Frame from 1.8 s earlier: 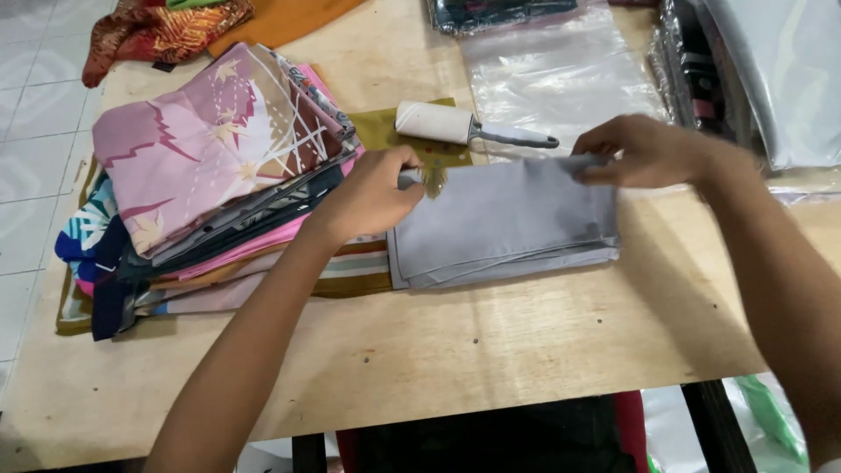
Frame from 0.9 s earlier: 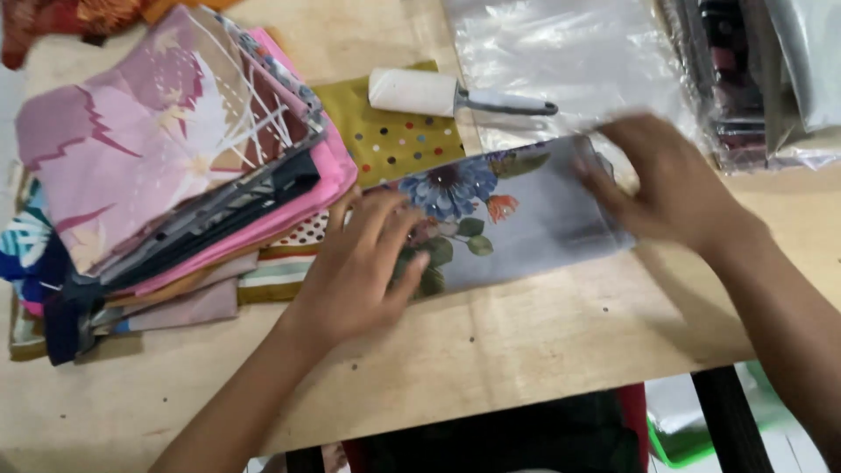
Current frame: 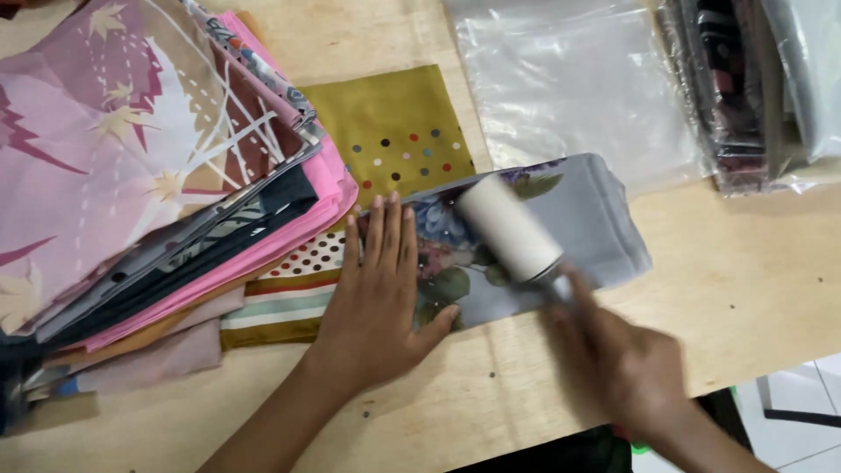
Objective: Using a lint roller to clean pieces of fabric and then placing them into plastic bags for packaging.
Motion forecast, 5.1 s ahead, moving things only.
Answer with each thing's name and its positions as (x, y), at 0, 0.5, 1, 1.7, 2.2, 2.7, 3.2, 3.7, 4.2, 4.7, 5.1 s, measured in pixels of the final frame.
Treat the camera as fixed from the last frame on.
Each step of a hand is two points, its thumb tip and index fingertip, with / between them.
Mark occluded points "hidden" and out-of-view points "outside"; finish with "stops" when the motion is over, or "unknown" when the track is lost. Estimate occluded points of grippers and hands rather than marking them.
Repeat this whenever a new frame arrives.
white lint roller with grey handle: (532, 258) (534, 258) (577, 269) (695, 189) (671, 197) (646, 221) (631, 242) (653, 217) (656, 229) (749, 216) (468, 314)
left hand: (460, 307)/(412, 210) (460, 307)/(411, 212) (463, 305)/(416, 209) (463, 302)/(422, 209) (463, 302)/(422, 207) (463, 302)/(422, 208) (464, 302)/(422, 207) (465, 302)/(420, 204) (464, 301)/(420, 207) (488, 313)/(411, 200) (489, 367)/(495, 375)
right hand: (562, 320)/(573, 270) (572, 315)/(562, 284) (605, 327)/(611, 291) (690, 262)/(717, 224) (677, 272)/(697, 237) (662, 288)/(677, 252) (652, 302)/(659, 269) (672, 287)/(685, 251) (669, 296)/(685, 259) (733, 299)/(731, 245) (568, 423)/(542, 353)

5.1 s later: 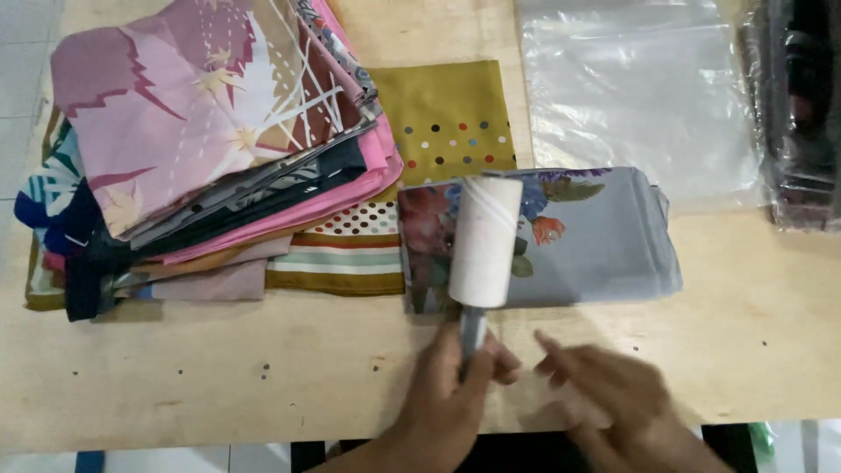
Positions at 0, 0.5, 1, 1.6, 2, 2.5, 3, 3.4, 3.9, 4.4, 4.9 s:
white lint roller with grey handle: (480, 286) (440, 273) (457, 278) (409, 262) (449, 281) (435, 276) (380, 280) (357, 281) (362, 270) (408, 269) (423, 269)
left hand: (492, 341)/(498, 350) (443, 325)/(410, 309) (456, 333)/(429, 324) (412, 311)/(392, 324) (451, 334)/(426, 322) (436, 330)/(414, 320) (390, 338)/(368, 335) (366, 332)/(339, 342) (393, 334)/(366, 334) (413, 328)/(388, 321) (425, 325)/(396, 321)
right hand: (556, 403)/(543, 335) (596, 212)/(591, 155) stops

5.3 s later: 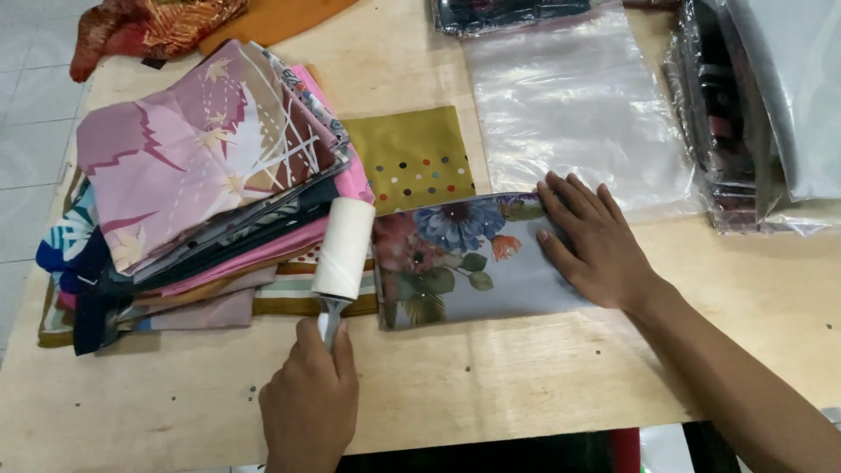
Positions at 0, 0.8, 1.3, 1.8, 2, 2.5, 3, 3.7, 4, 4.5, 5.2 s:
white lint roller with grey handle: (338, 284) (401, 287) (392, 280) (396, 284) (363, 276) (347, 267) (377, 274) (565, 220) (568, 188) (562, 234) (536, 263)
left hand: (347, 330)/(326, 347) (402, 338)/(377, 341) (393, 330)/(374, 331) (394, 333)/(372, 332) (371, 321)/(347, 333) (355, 313)/(334, 326) (382, 320)/(358, 332) (562, 268)/(568, 248) (449, 261)/(457, 229) (448, 260)/(428, 198) (454, 271)/(428, 200)
right hand: (542, 233)/(538, 184) (543, 232)/(537, 184) (542, 232)/(536, 184) (543, 233)/(534, 184) (543, 233)/(536, 183) (543, 232)/(537, 183) (542, 232)/(536, 184) (555, 279)/(544, 286) (571, 234)/(561, 224) (594, 298)/(606, 271) (557, 321)/(570, 299)

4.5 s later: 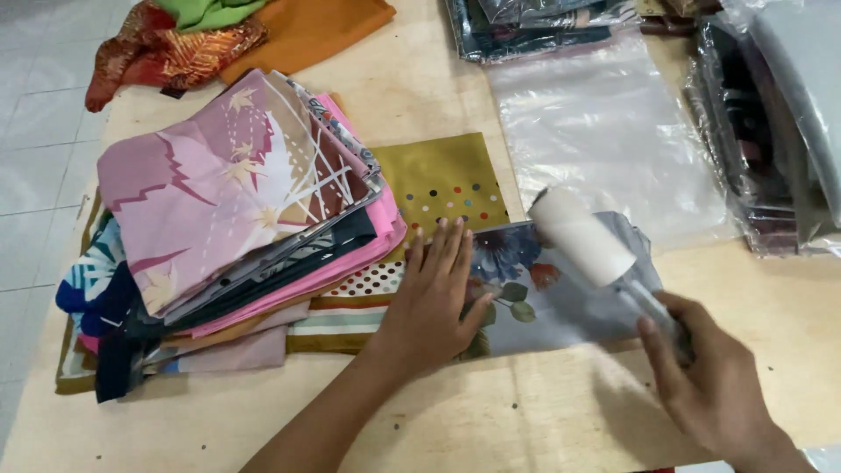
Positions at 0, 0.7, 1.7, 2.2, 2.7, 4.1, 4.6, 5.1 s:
white lint roller with grey handle: (606, 263) (582, 293) (564, 313) (626, 270) (586, 298) (603, 285) (589, 282) (643, 268)
right hand: (647, 330)/(654, 300) (610, 354)/(621, 331) (608, 370)/(618, 339) (639, 347)/(670, 336) (623, 369)/(645, 334) (636, 356)/(658, 327) (625, 344)/(638, 316) (673, 335)/(667, 320)

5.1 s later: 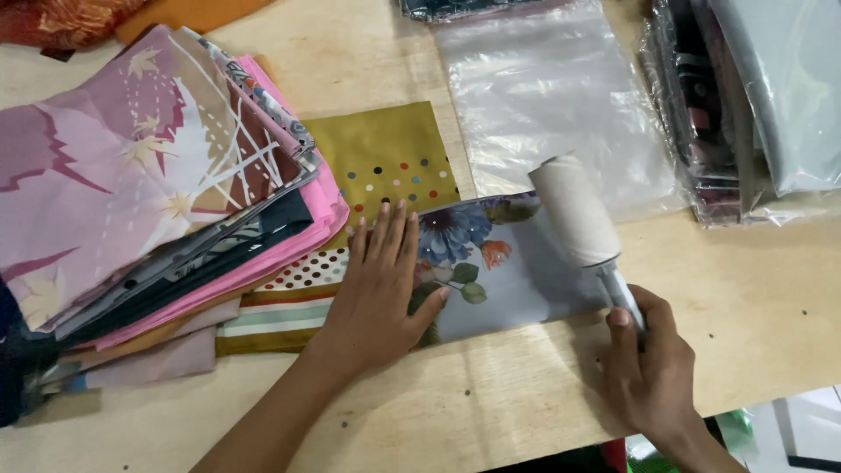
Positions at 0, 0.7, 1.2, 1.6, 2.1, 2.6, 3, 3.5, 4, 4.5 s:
white lint roller with grey handle: (594, 244) (565, 244) (547, 254) (552, 259) (575, 247) (584, 241) (597, 229) (589, 236) (574, 239) (567, 240)
right hand: (622, 312)/(617, 296) (606, 312)/(608, 285) (582, 320)/(584, 280) (594, 324)/(595, 286) (614, 316)/(616, 280) (618, 309)/(614, 282) (625, 305)/(632, 277) (619, 312)/(624, 275) (616, 309)/(617, 291) (601, 304)/(609, 279)

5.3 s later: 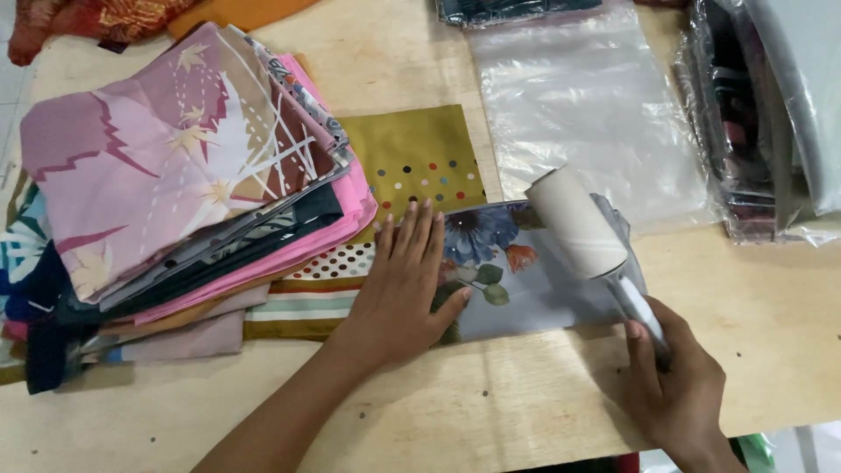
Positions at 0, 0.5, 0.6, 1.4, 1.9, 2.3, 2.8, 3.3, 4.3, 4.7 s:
white lint roller with grey handle: (599, 255) (546, 278) (549, 275) (598, 242) (542, 274) (642, 224) (597, 263) (677, 253) (688, 218) (608, 248)
right hand: (636, 329)/(639, 301) (616, 348)/(598, 304) (614, 347)/(602, 303) (636, 316)/(642, 301) (594, 343)/(601, 311) (696, 296)/(704, 282) (657, 315)/(661, 300) (706, 312)/(708, 311) (714, 288)/(716, 321) (661, 313)/(671, 303)

